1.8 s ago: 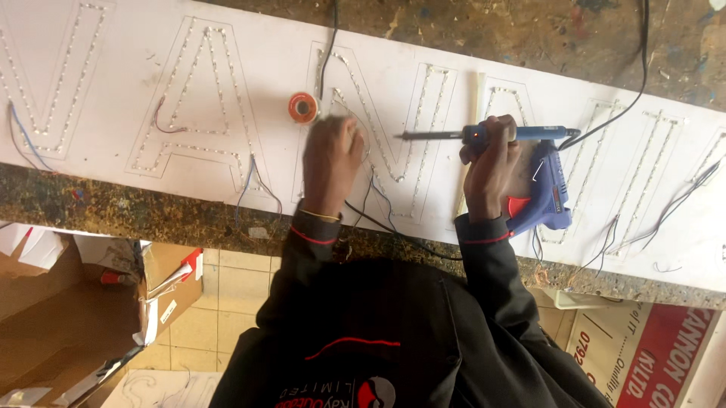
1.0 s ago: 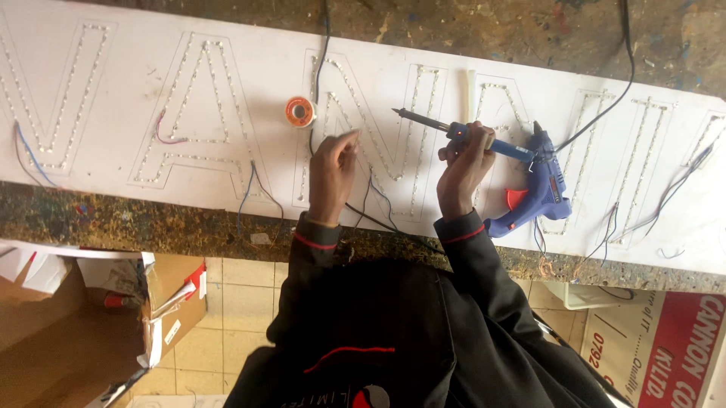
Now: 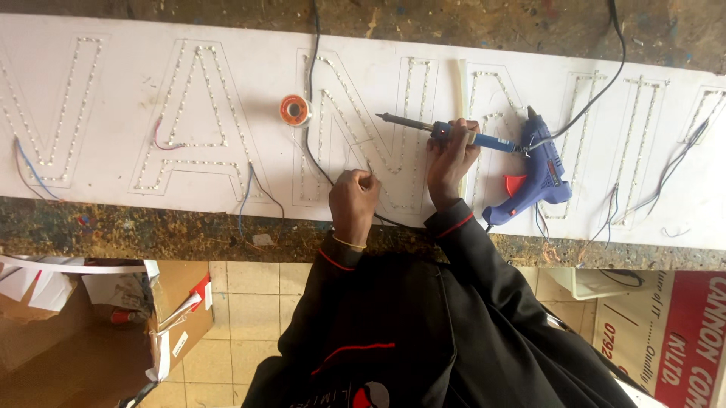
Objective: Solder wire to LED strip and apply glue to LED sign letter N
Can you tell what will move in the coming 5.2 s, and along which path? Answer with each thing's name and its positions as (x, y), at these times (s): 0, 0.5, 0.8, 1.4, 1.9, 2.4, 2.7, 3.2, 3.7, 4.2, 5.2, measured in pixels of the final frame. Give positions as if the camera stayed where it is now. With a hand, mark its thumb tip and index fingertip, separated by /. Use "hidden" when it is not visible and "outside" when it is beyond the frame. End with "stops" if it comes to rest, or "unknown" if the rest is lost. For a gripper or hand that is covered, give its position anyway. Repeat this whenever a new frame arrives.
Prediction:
thin silver solder strand: (349, 169) (358, 157) (363, 151) (361, 143) stops
left hand: (370, 176)/(369, 181) (371, 162)/(372, 158) (375, 155)/(379, 157) (377, 153)/(375, 150) (376, 151)/(372, 151) (373, 151)/(372, 151) (373, 152)/(372, 152) (373, 151)/(371, 151) (371, 151)/(369, 151) (368, 151)/(366, 149) (366, 147)/(364, 148)

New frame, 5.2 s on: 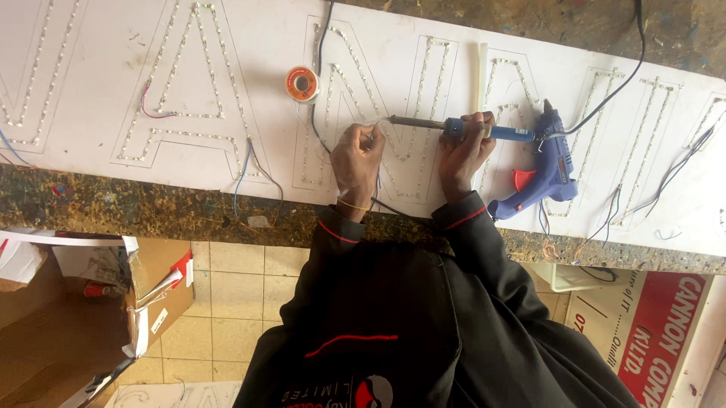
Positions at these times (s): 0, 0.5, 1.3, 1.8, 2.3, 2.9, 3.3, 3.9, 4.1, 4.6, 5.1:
blue soldering iron: (459, 127) (461, 124) (518, 57) (446, 74) (444, 91) stops
blue and brown lead wire pair: (379, 181) (379, 181) (373, 158) (375, 159) (374, 154) stops
left hand: (374, 129)/(372, 130) (372, 130)/(370, 131) (385, 151)/(379, 148) (381, 163)/(379, 170) (378, 155)/(373, 165) stops
right hand: (481, 113)/(466, 121) (483, 111)/(468, 118) (547, 35)/(534, 68) (451, 49)/(447, 72) (451, 73)/(452, 86) (448, 71)/(445, 91) (444, 69)/(444, 88) (447, 73)/(445, 88) (445, 67)/(445, 87) (442, 73)/(443, 87) (452, 73)/(453, 87)

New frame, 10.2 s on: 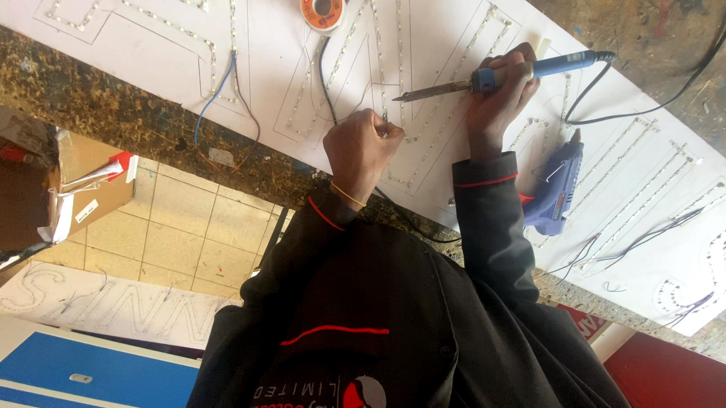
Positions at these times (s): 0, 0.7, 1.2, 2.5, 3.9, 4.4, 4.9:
blue soldering iron: (492, 78) (492, 78) (492, 78) (490, 79) (481, 85) stops
left hand: (390, 128)/(382, 132) (390, 127)/(383, 133) (392, 126)/(379, 131) (383, 140)/(380, 149) (385, 136)/(378, 140) stops
right hand: (511, 57)/(501, 76) (514, 57)/(500, 76) (516, 57)/(499, 74) (513, 58)/(498, 81) (498, 61)/(487, 83) (497, 59)/(492, 81) (499, 60)/(485, 83)

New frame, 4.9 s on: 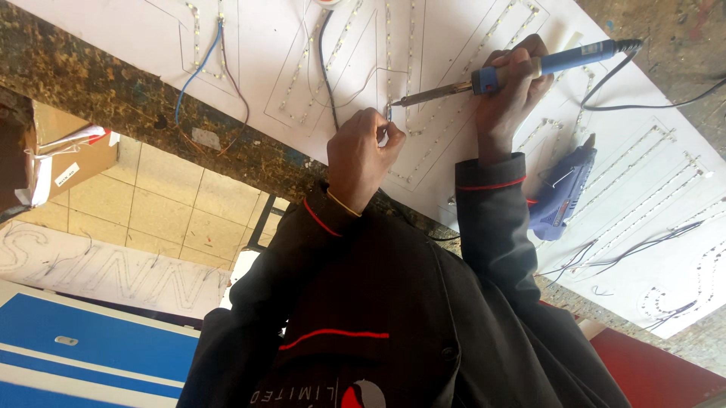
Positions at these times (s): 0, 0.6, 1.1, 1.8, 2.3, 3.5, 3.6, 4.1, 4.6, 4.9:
blue soldering iron: (496, 77) (500, 77) (499, 77) (500, 76) (499, 76) (509, 74) stops
right hand: (521, 53)/(502, 77) (528, 52)/(507, 77) (523, 51)/(512, 75) (528, 50)/(506, 74) (526, 50)/(513, 71) (538, 49)/(515, 70) stops

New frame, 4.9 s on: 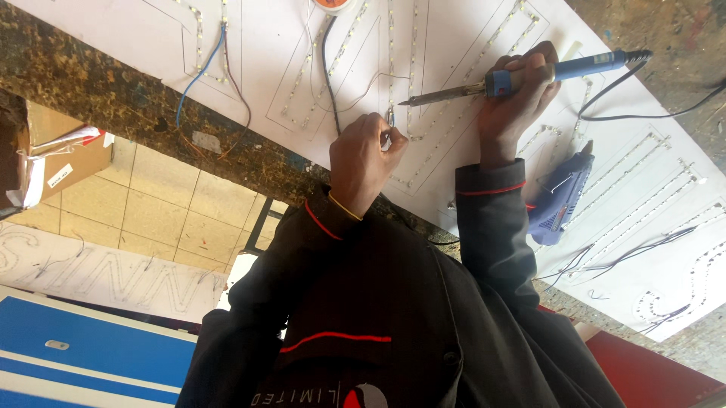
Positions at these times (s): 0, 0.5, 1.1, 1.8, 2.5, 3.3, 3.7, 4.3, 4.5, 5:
blue soldering iron: (510, 80) (511, 82) (501, 92) (479, 87) (472, 90) (496, 99) (515, 91) (531, 93) (526, 94) (521, 99)
left hand: (390, 132)/(382, 139) (398, 133)/(383, 138) (390, 132)/(389, 140) (390, 138)/(394, 131) (398, 134)/(399, 126) (396, 132)/(396, 128) (397, 132)/(391, 134) (396, 136)/(389, 139) stops
right hand: (536, 58)/(514, 80) (537, 60)/(514, 83) (517, 65)/(503, 85) (470, 61)/(476, 76) (459, 60)/(461, 84) (505, 73)/(490, 94) (550, 74)/(531, 79) (566, 75)/(542, 88) (558, 80)/(541, 93) (561, 80)/(532, 94)

